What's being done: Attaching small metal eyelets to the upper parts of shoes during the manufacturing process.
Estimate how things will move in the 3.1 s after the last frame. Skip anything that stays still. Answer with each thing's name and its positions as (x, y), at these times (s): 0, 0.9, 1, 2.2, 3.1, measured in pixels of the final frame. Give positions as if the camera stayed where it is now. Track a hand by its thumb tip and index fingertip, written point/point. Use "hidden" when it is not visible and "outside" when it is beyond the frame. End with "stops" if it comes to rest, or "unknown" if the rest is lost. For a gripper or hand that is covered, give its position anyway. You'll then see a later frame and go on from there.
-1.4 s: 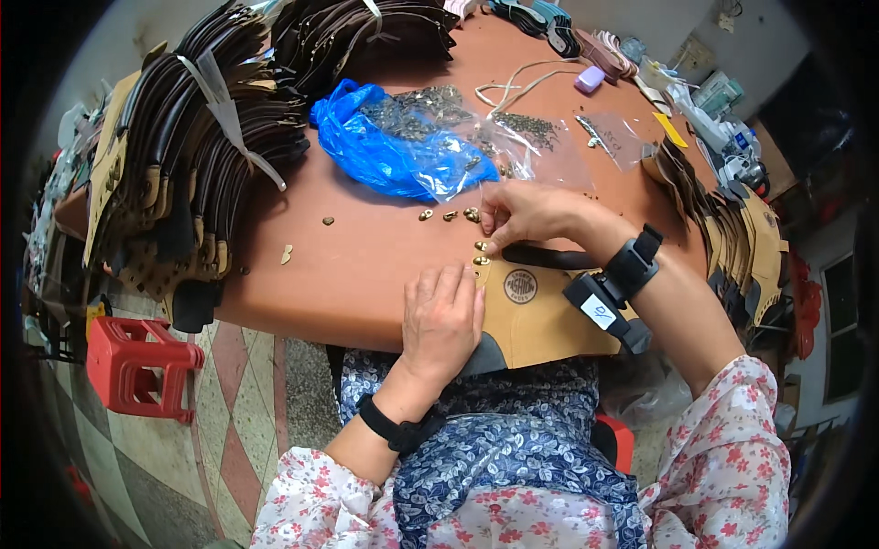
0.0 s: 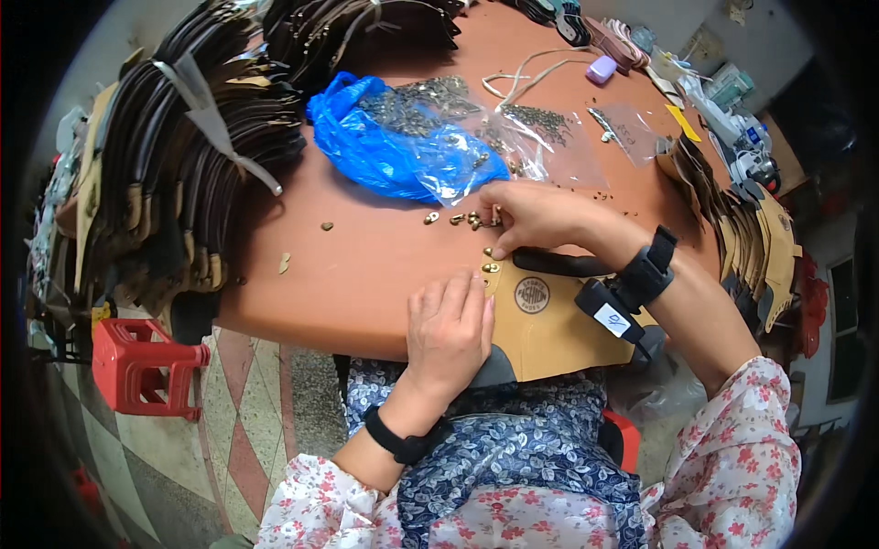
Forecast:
tan leather shoe upper with dark collar: (552, 318) (552, 318) (552, 318) (583, 312) (572, 310)
left hand: (484, 302)/(480, 276) (477, 303)/(474, 280) (477, 302)/(474, 280) (568, 359)/(575, 298) (553, 362)/(571, 298)
right hand: (497, 258)/(488, 222) (492, 273)/(496, 234) (491, 273)/(496, 234) (590, 290)/(611, 249) (593, 298)/(609, 260)

